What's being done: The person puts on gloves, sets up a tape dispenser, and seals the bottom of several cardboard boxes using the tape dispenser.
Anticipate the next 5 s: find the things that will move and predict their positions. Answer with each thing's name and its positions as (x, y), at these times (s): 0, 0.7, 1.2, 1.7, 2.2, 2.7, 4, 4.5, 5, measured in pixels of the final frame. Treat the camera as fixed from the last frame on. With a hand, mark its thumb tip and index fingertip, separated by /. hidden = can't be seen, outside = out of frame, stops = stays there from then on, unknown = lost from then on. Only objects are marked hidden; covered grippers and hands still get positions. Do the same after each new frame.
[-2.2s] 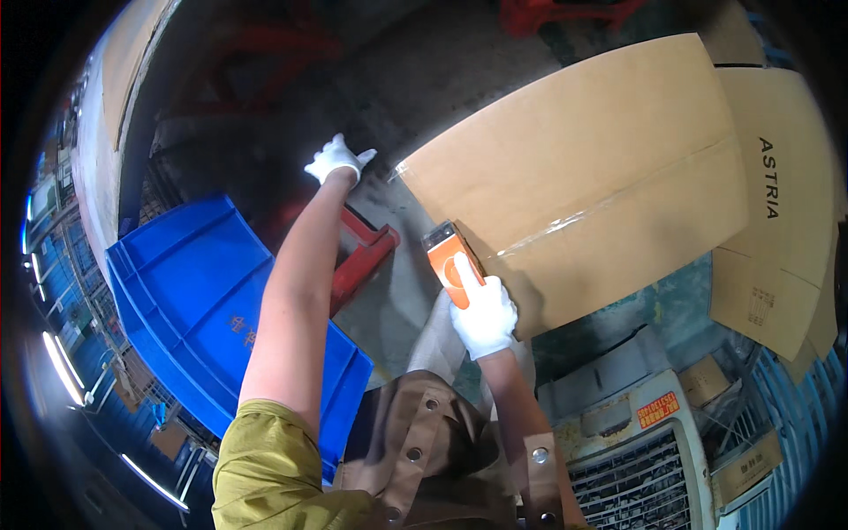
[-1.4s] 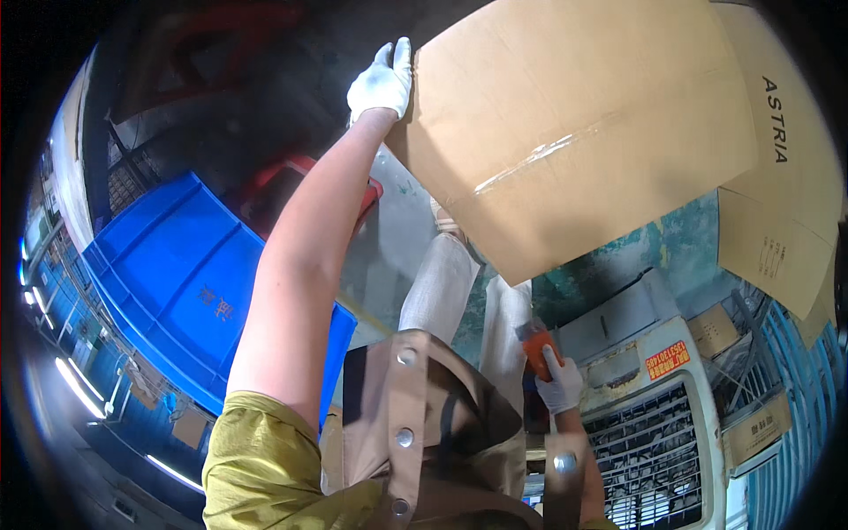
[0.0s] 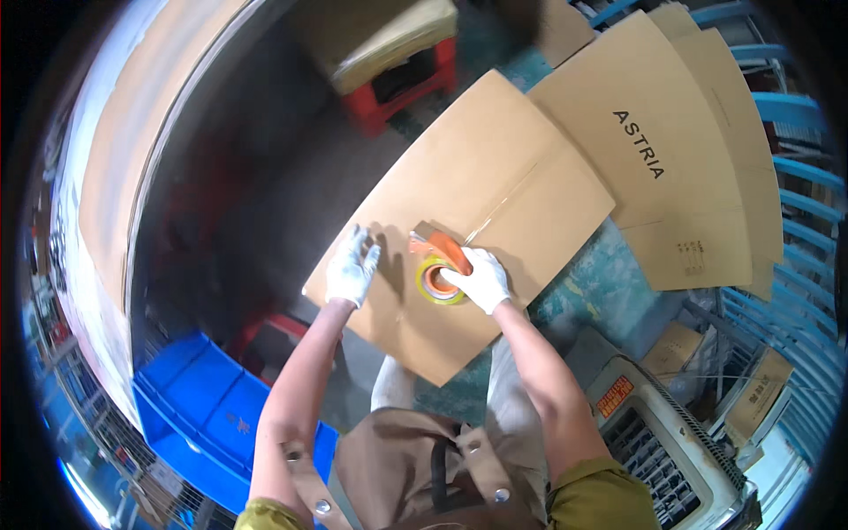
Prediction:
orange tape dispenser with yellow tape roll: (441, 268) (445, 245) stops
brown ASTRIA cardboard box: (464, 225) (517, 192) (517, 192) (496, 203) (469, 216) (455, 230) stops
left hand: (376, 250)/(364, 231) (533, 126)/(533, 104) (502, 122)/(493, 94) (533, 113)/(530, 108) (534, 111)/(526, 108) (523, 107)/(520, 84) (413, 329)/(377, 339) (402, 316)/(384, 323) (405, 316)/(378, 322)
right hand: (445, 275)/(459, 254) (528, 140)/(537, 120) (522, 139)/(533, 120) (566, 172)/(579, 163) (595, 199)/(582, 207) (562, 140)/(559, 154) (522, 166)/(523, 144) (348, 317)/(353, 305) (301, 306)/(285, 297)

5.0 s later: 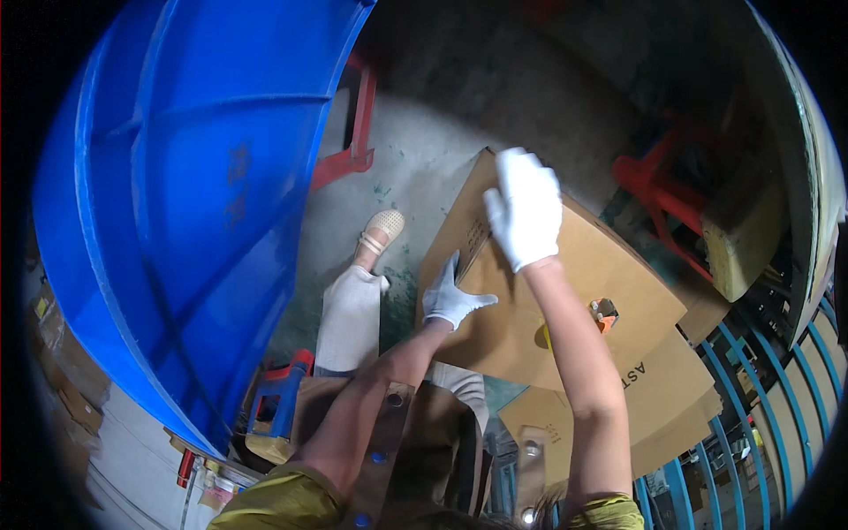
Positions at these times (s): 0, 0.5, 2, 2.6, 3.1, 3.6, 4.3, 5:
orange tape dispenser with yellow tape roll: (596, 319) (596, 319) (596, 319) (587, 356) (598, 384) (574, 454) (570, 508) hidden
brown ASTRIA cardboard box: (550, 278) (550, 278) (550, 278) (556, 288) (558, 292) (601, 357) hidden hidden
left hand: (492, 301)/(452, 252) (466, 322)/(402, 301) (407, 336)/(403, 333) (444, 220)/(435, 206) (511, 153)/(490, 150) (707, 275)/(683, 225) unknown
right hand: (498, 186)/(508, 156) (460, 259)/(477, 235) (473, 356)/(481, 344) (589, 367)/(591, 366) (600, 390)/(598, 382) (582, 460)/(582, 449) unknown

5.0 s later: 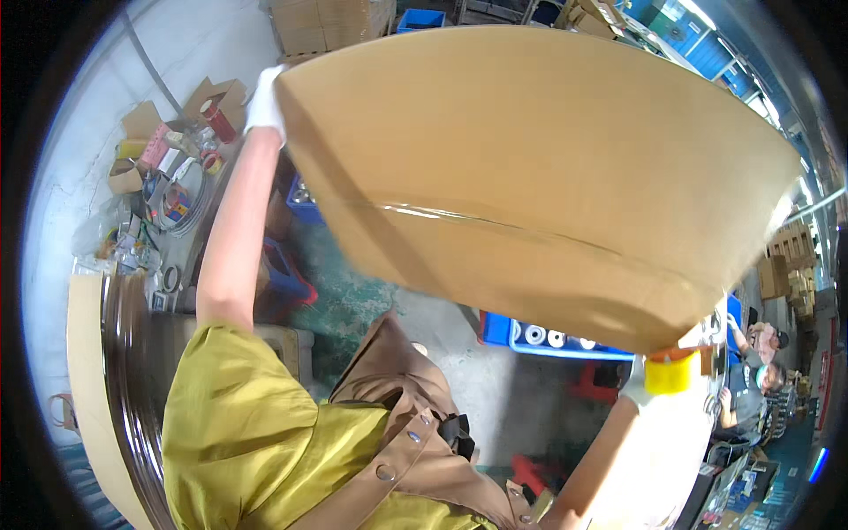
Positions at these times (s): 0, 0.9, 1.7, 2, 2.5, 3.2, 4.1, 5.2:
orange tape dispenser with yellow tape roll: (669, 370) (500, 337) (393, 518) (376, 525) outside outside outside outside
brown ASTRIA cardboard box: (530, 185) (406, 239) hidden hidden hidden (481, 482) stops
left hand: (282, 66)/(299, 67) (333, 226)/(314, 224) (503, 416)/(488, 412) (510, 468)/(507, 460) (496, 526)/(494, 517) (434, 485)/(428, 474) (462, 498)/(458, 487) outside/(603, 527)
right hand: (670, 355)/(687, 348) (499, 340)/(493, 343) (389, 517)/(385, 516) (371, 526)/(364, 522) outside outside outside outside

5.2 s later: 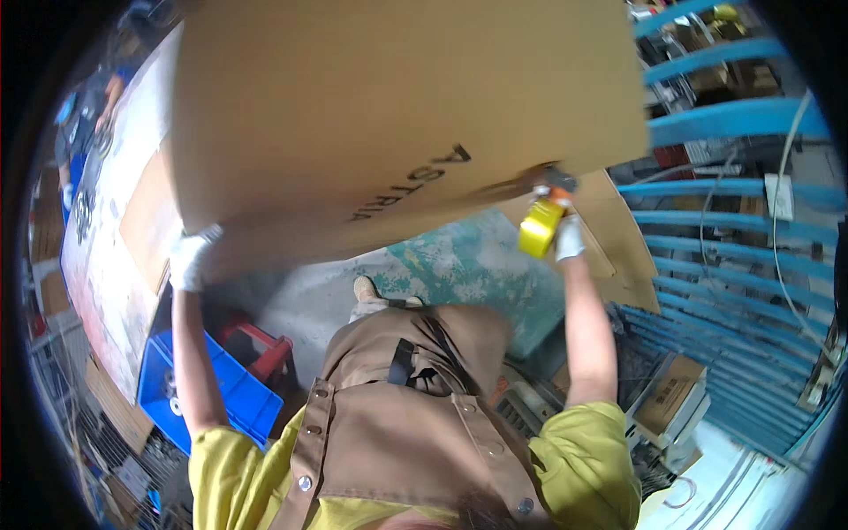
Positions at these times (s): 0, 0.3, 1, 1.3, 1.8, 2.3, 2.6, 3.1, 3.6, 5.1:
orange tape dispenser with yellow tape roll: (545, 219) (498, 305) (424, 297) (437, 308) (420, 294) (447, 274) (471, 237) (445, 277) (372, 289) (385, 244)
brown ASTRIA cardboard box: (404, 126) (351, 254) (381, 279) (385, 281) (375, 286) (366, 298) (356, 302) (351, 273) (365, 279) (350, 291)
left hand: (215, 226)/(210, 220) (350, 261)/(343, 258) (357, 281)/(359, 271) (341, 296)/(296, 286) (335, 292)/(328, 297) (305, 318)/(298, 319) (296, 344)/(288, 341) (263, 334)/(256, 319) (332, 299)/(306, 288) (332, 336)/(319, 314)
right hand: (553, 204)/(543, 202) (510, 298)/(506, 287) (437, 290)/(433, 277) (449, 303)/(450, 291) (423, 293)/(432, 295) (447, 275)/(441, 276) (470, 239)/(459, 234) (456, 272)/(451, 256) (374, 286)/(385, 268) (386, 245)/(388, 241)

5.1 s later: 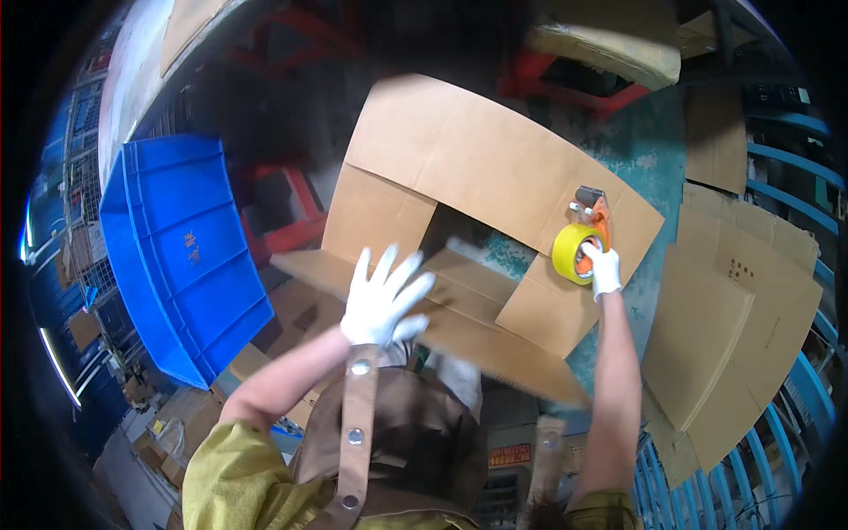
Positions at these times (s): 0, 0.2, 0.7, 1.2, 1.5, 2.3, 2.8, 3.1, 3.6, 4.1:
orange tape dispenser with yellow tape roll: (582, 241) (576, 240) (515, 242) (517, 242) (500, 243) (388, 185) (388, 189) (596, 303) (654, 347) (633, 310)
brown ASTRIA cardboard box: (470, 232) (482, 218) (487, 214) (483, 209) (483, 209) (483, 209) (489, 205) (497, 220) (486, 231) (486, 217)
left hand: (421, 324)/(429, 277) (469, 216)/(463, 170) (447, 189)/(436, 159) (486, 213)/(497, 218) (428, 190)/(431, 186) (353, 174)/(325, 167) (358, 129)/(357, 139) (352, 127)/(352, 151) (340, 124)/(332, 149) (335, 124)/(322, 116)
right hand: (583, 244)/(585, 239) (585, 249)/(588, 234) (528, 263)/(539, 244) (526, 261)/(537, 238) (519, 263)/(517, 225) (411, 201)/(394, 169) (419, 204)/(394, 178) (616, 327)/(604, 296) (669, 367)/(657, 342) (652, 327)/(636, 302)

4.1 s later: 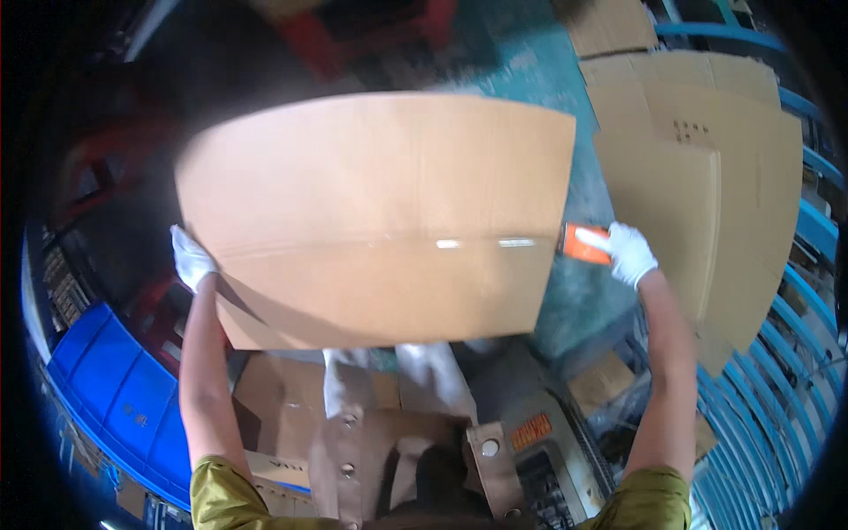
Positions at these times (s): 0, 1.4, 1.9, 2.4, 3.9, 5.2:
orange tape dispenser with yellow tape roll: (584, 244) (597, 251) (571, 252) (616, 301) (554, 188) (512, 349)
brown ASTRIA cardboard box: (378, 223) (392, 210) (392, 210) (392, 210) (392, 210) (432, 230)
right hand: (616, 252)/(583, 234) (615, 261)/(602, 242) (590, 266)/(579, 242) (608, 310)/(642, 298) (547, 229)/(581, 191) (506, 368)/(522, 342)

